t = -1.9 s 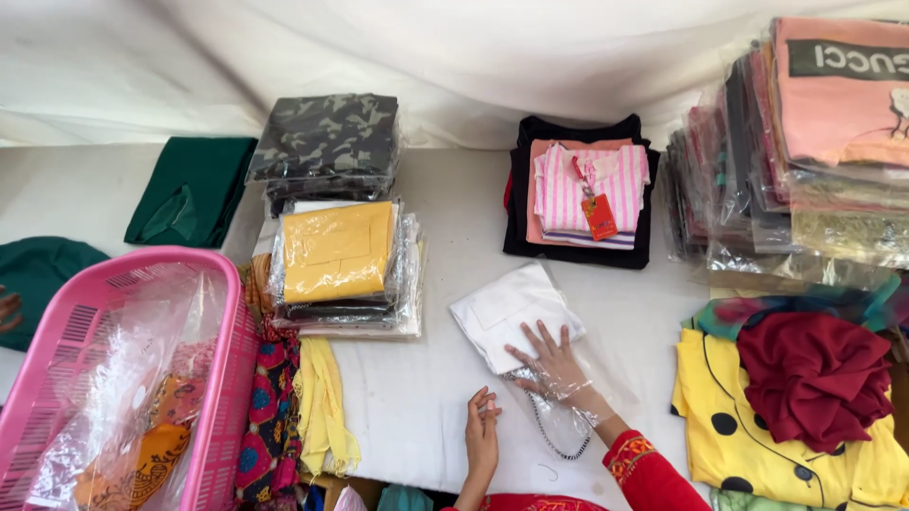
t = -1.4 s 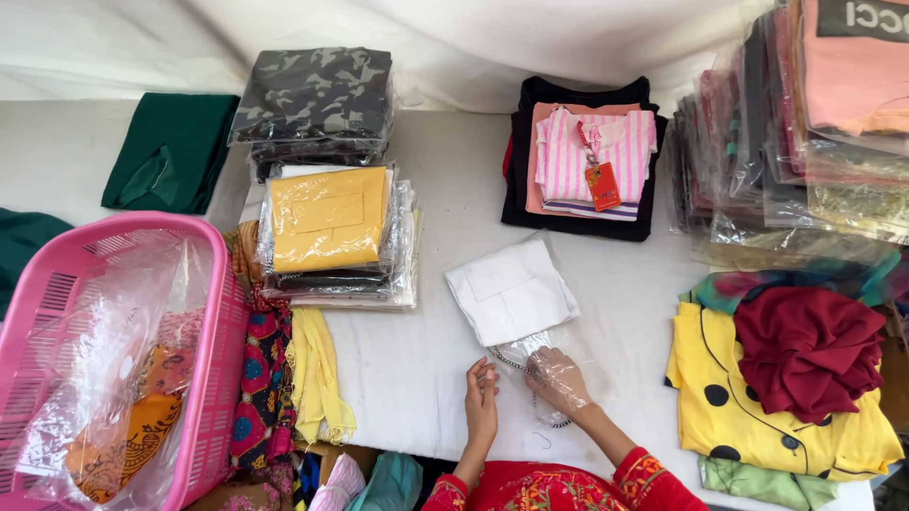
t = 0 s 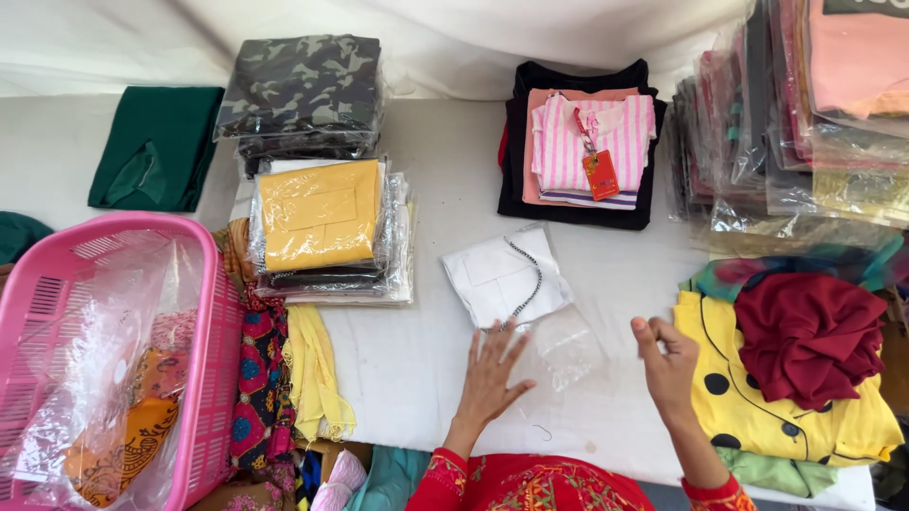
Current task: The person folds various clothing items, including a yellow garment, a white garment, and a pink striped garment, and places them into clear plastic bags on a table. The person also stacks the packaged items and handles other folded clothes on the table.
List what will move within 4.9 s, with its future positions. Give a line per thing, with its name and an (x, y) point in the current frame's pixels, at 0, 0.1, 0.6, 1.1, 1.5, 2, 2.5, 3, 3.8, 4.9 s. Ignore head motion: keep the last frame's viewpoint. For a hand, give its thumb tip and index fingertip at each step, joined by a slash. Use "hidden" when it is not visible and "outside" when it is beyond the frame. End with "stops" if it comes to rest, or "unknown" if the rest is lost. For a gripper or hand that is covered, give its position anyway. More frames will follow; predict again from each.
white garment with drawstring in clear bag: (506, 280) (508, 281) (506, 289) (507, 292) (531, 275) (525, 305) (531, 304) (539, 319) (539, 331) (466, 153)
left hand: (534, 376)/(516, 327) (544, 393)/(537, 342) (516, 388)/(521, 368) (480, 359)/(476, 355) (467, 308)/(469, 298) (462, 367)/(464, 351) (475, 344)/(472, 346) (482, 354)/(468, 337) (493, 343)/(484, 334) (488, 357)/(493, 353)
right hand: (639, 327)/(637, 352) (608, 319)/(622, 325) (559, 354)/(556, 318) (572, 329)/(574, 328) (594, 275)/(596, 270) (597, 358)/(588, 346) (586, 343)/(600, 348) (576, 372)/(561, 339) (581, 344)/(599, 351) (497, 166)/(515, 162)

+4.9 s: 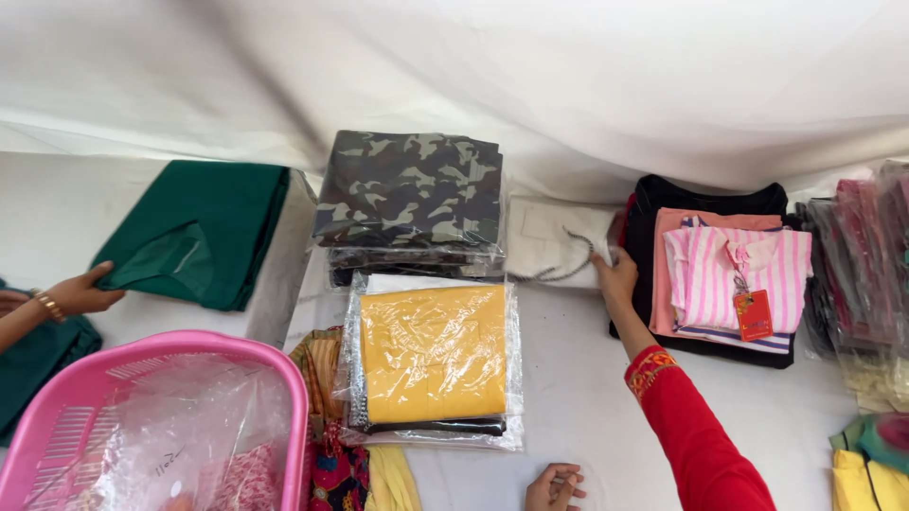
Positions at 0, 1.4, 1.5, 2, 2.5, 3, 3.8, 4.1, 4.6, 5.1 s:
bagged garment bundle with yellow top: (432, 353) (432, 346) (435, 347) (447, 351) (511, 383) (491, 384) (559, 437) (628, 301) (568, 208) (566, 224)
left hand: (576, 476)/(577, 468) (391, 354)/(337, 348) (392, 348)/(336, 336) (417, 363)/(348, 347) (474, 399)/(411, 377) (445, 401)/(386, 394) (519, 461)/(471, 430) (565, 309)/(514, 272) (537, 213)/(504, 193) (559, 237)/(523, 207)
right hand: (588, 257)/(605, 251) (497, 347)/(507, 328) (493, 352)/(517, 327) (503, 360)/(516, 342) (553, 391)/(562, 370) (534, 396)/(552, 358) (606, 450)/(610, 418) (666, 331)/(672, 308) (594, 227)/(601, 214) (591, 238)/(611, 220)

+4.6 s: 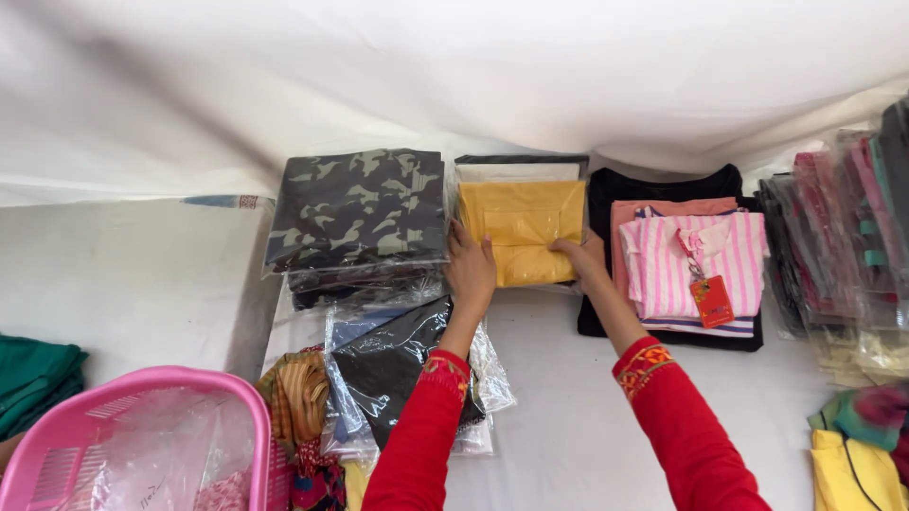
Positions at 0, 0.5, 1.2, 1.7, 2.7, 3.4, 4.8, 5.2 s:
bagged garment bundle with yellow top: (520, 229) (525, 243) (516, 251) (516, 251) (516, 251) (516, 251) hidden hidden
bagged garment bundle with black top: (398, 372) (398, 372) (398, 372) (398, 403) (440, 410) (493, 424) (514, 230) (514, 233)
left hand: (487, 238)/(451, 220) (517, 257)/(478, 229) (521, 351)/(512, 328) (362, 430)/(317, 427) (361, 429)/(353, 421) (426, 442)/(414, 427) (518, 211)/(481, 180) (523, 212)/(489, 181)
right hand: (553, 244)/(560, 228) (553, 254)/(574, 233) (532, 340)/(541, 317) (460, 405)/(478, 377) (485, 433)/(500, 430) (533, 452)/(548, 428) (542, 239)/(598, 194) (519, 219)/(533, 185)

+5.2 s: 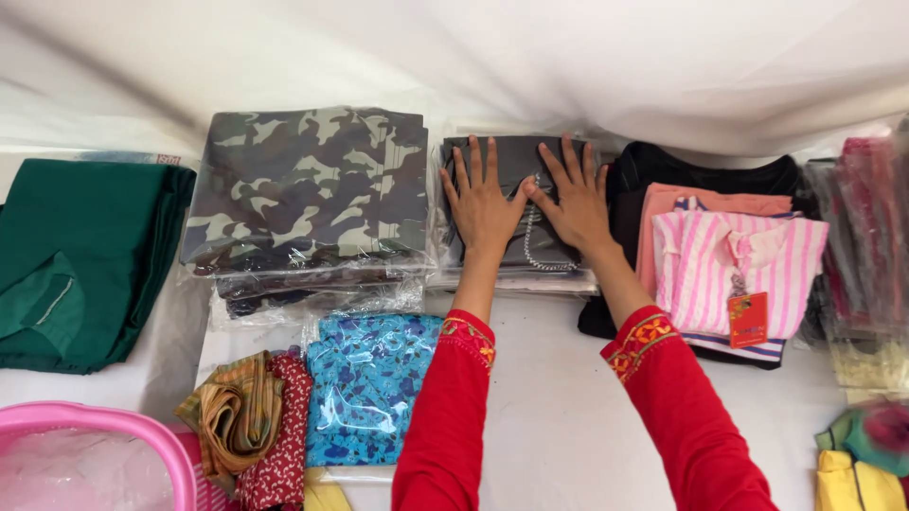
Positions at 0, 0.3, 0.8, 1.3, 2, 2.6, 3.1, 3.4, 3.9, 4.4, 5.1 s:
bagged garment bundle with black top: (518, 206) (518, 205) (518, 306) stops
bagged garment bundle with blue floral top: (369, 387) (369, 387) (369, 387) (379, 411) (549, 491) (626, 343) (525, 191) (517, 181) (512, 185) (513, 188) (515, 216)
left hand: (530, 179)/(489, 138) (532, 176)/(489, 135) (514, 363)/(513, 339) (369, 482)/(349, 471) (446, 471)/(454, 467) (498, 364)/(479, 332) (474, 369)/(466, 344) (542, 228)/(504, 186) (515, 211)/(464, 169) (514, 212)/(467, 169) (513, 462)/(494, 421)
right hand: (526, 189)/(543, 146) (526, 190)/(543, 144) (573, 324)/(578, 305) (428, 400)/(458, 376) (608, 492)/(604, 463) (684, 354)/(704, 320) (587, 187)/(594, 181) (579, 178)/(586, 174) (563, 177)/(628, 119) (510, 174)/(535, 121) (608, 474)/(623, 434)

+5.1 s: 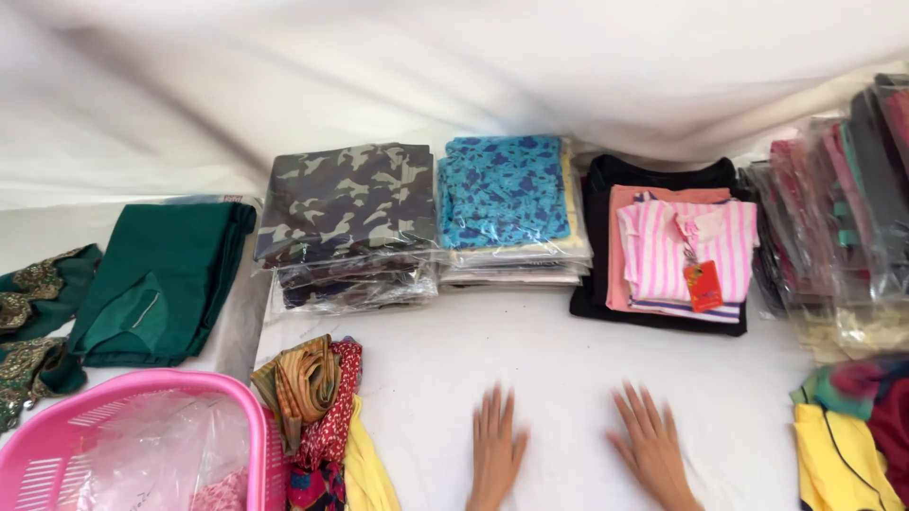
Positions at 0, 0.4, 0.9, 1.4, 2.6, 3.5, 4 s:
left hand: (526, 431)/(508, 394) (520, 503)/(506, 470) outside/(507, 481) outside outside (514, 459)/(493, 432) (515, 461)/(496, 435)
right hand: (610, 434)/(619, 394) (634, 493)/(649, 456) (626, 497)/(638, 448) (617, 481)/(631, 433) (611, 482)/(630, 432) (632, 507)/(628, 452) (828, 497)/(821, 472)

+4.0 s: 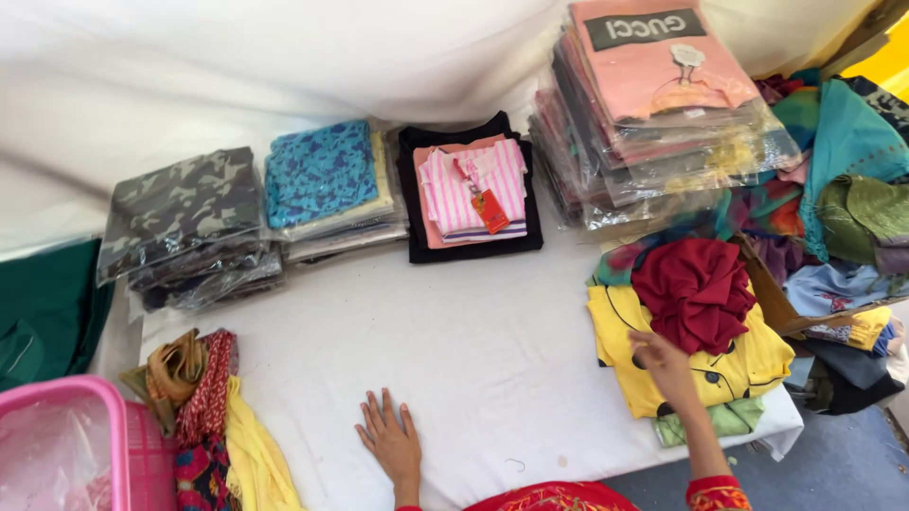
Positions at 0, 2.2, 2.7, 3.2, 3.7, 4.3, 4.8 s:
empty clear plastic bag: hidden hidden (301, 410) (423, 361) (460, 339) (434, 364) (431, 371)
right hand: (636, 349)/(631, 333) (510, 418)/(505, 374) (505, 407)/(501, 372) (488, 389)/(473, 364) (505, 380)/(501, 360) (508, 387)/(497, 367) (506, 388)/(495, 368)

